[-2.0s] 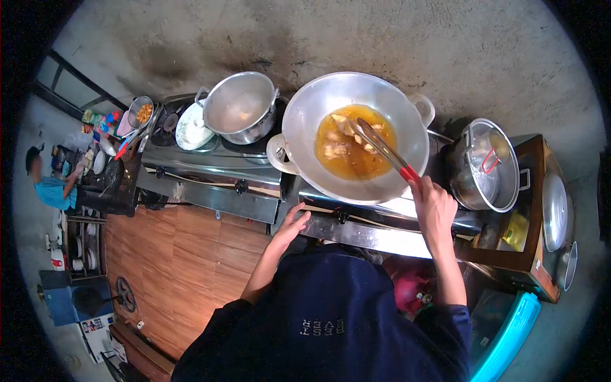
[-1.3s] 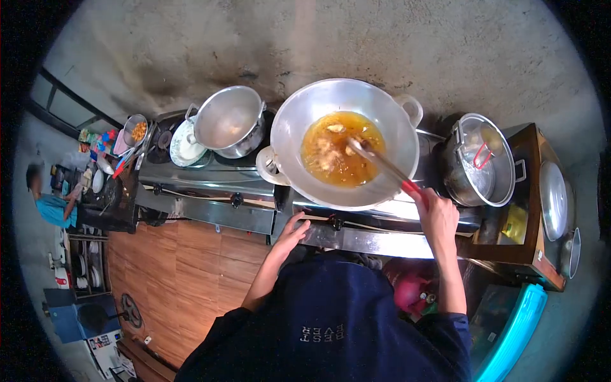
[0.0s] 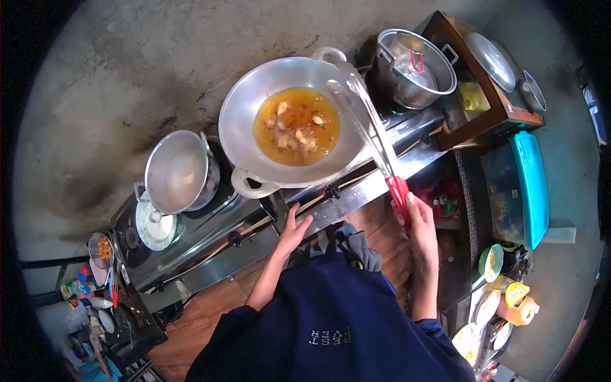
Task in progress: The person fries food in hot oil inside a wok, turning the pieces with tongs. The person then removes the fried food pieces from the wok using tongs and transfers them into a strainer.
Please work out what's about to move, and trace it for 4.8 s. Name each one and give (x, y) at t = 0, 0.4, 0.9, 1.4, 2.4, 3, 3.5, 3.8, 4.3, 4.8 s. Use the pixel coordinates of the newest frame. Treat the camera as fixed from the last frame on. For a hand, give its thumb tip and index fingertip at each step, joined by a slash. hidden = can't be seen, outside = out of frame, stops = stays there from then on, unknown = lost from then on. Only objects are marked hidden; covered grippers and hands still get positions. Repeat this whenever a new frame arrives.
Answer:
metal tongs with red handles: (377, 143) (352, 126) (359, 131) (363, 124) (347, 98) (342, 102) (344, 106) (356, 108) stops
bunch of fried food pieces: (292, 134) (292, 134) (294, 133) (296, 133) (290, 130) (292, 123) stops
left hand: (311, 216)/(298, 203) (304, 221)/(285, 208) (304, 214)/(288, 210) (300, 212)/(289, 208) (296, 213)/(284, 207) stops
right hand: (410, 193)/(396, 205) (403, 167)/(403, 177) (398, 140)/(406, 143) (406, 129)/(419, 134) (396, 109)/(408, 116) (389, 107)/(402, 114) (390, 112)/(403, 117) (404, 113)/(416, 117) (398, 114)/(408, 120) (401, 114)/(413, 122)

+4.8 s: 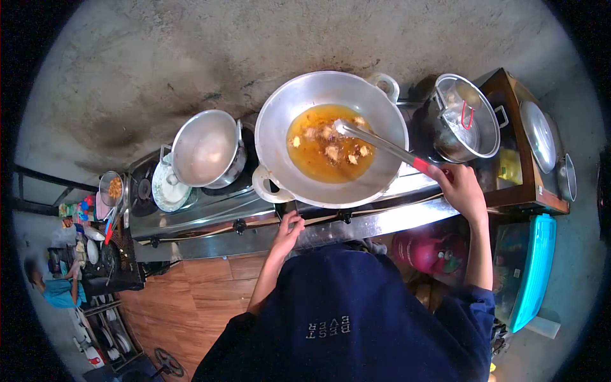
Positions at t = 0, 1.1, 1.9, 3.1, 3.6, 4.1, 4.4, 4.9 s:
metal tongs with red handles: (390, 148) (393, 140) (385, 140) (386, 138) (385, 137) (379, 134) (368, 136) (354, 130)
bunch of fried food pieces: (331, 141) (346, 139) (351, 144) (343, 149) (340, 149) (341, 147) stops
left hand: (302, 221)/(297, 213) (308, 222)/(307, 223) (308, 222)/(296, 215) (316, 226)/(302, 216) stops
right hand: (432, 169)/(441, 179) (433, 153)/(443, 161) (431, 152)/(437, 159) (440, 148)/(448, 160) (438, 148)/(444, 159) (427, 146)/(436, 156) (417, 144)/(424, 152) (407, 136)/(412, 144)

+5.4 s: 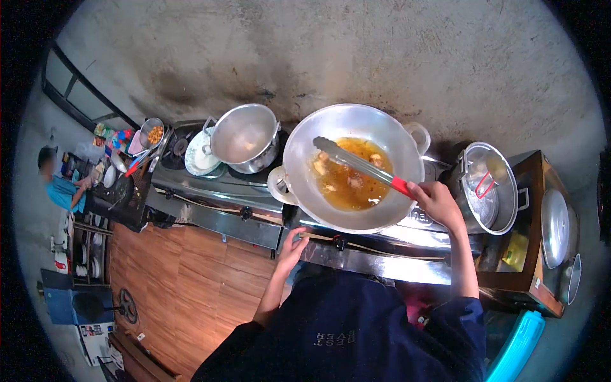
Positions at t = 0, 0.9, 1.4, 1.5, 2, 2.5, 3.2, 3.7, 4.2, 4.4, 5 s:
metal tongs with red handles: (367, 169) (376, 201) (385, 209) (386, 210) (384, 204) (378, 197) (398, 185) (408, 183) (404, 183) (388, 185) (398, 180)
right hand: (411, 185)/(416, 195) (424, 215)/(430, 224) (434, 224)/(441, 234) (437, 224)/(443, 236) (433, 220)/(441, 234) (428, 218)/(436, 229) (436, 210)/(442, 219) (440, 209)/(448, 218) (434, 208)/(443, 217) stops

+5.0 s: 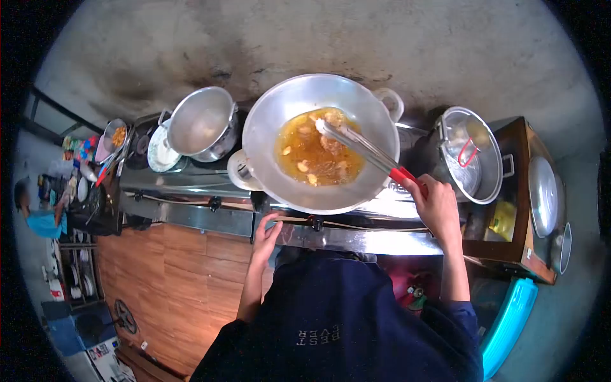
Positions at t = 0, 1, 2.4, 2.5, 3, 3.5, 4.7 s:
metal tongs with red handles: (369, 153) (373, 152) (359, 183) (363, 182) (383, 170) (402, 171) (327, 159)
bunch of fried food pieces: (323, 151) (312, 148) (321, 147) (323, 147) (319, 151) (317, 149) (311, 144)
left hand: (281, 224)/(277, 215) (281, 224)/(278, 216) (281, 225)/(278, 217) (281, 224)/(278, 216) (280, 225)/(278, 215) (279, 224)/(276, 215) (266, 220)/(267, 210)
right hand: (408, 181)/(420, 190) (401, 182)/(415, 185) (408, 204)/(413, 206) (412, 202)/(415, 206) (433, 189)/(437, 202) (441, 186)/(448, 193) (370, 173)/(377, 180)

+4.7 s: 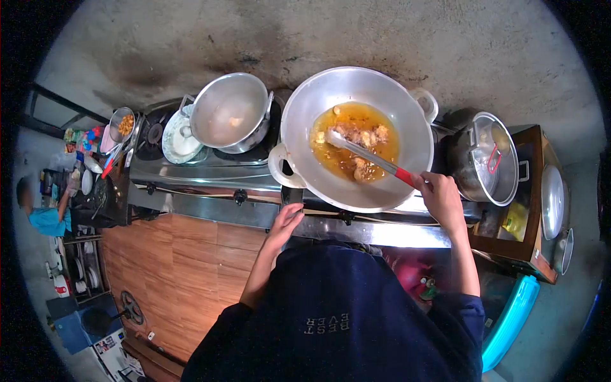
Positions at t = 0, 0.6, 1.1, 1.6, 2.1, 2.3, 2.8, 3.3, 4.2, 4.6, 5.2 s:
metal tongs with red handles: (374, 159) (372, 167) (378, 168) (409, 150) (379, 141) (386, 140) (374, 149) (422, 159) (398, 171) (396, 172) (408, 176)
right hand: (417, 176)/(420, 182) (416, 184)/(420, 191) (417, 190)/(422, 191) (438, 176)/(443, 185) (416, 165)/(422, 175) (429, 168)/(432, 180) (415, 169)/(421, 179) (461, 190)/(464, 199) (440, 199)/(447, 211) (440, 201)/(445, 213) (449, 211)/(452, 225)

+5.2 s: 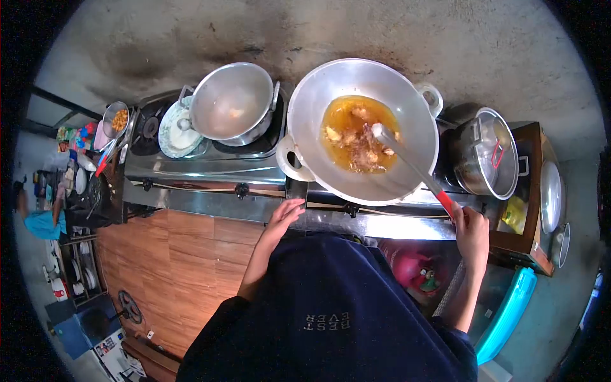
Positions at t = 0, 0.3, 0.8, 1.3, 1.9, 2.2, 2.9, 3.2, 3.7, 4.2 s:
metal tongs with red handles: (417, 169) (418, 171) (416, 170) (410, 171) (397, 166) (417, 178) (400, 185) (395, 184) (391, 197) (388, 197)
bunch of fried food pieces: (362, 139) (364, 139) (360, 137) (362, 140) (365, 138) (360, 135) (366, 135) (360, 129) (365, 128) (368, 126)
right hand: (458, 204)/(459, 218) (454, 202)/(457, 216) (451, 204)/(454, 217) (449, 210)/(450, 222) (436, 202)/(442, 213) (443, 221)/(456, 219) (418, 220)/(436, 219) (417, 223)/(434, 220) (415, 236)/(432, 235) (413, 237)/(426, 239)

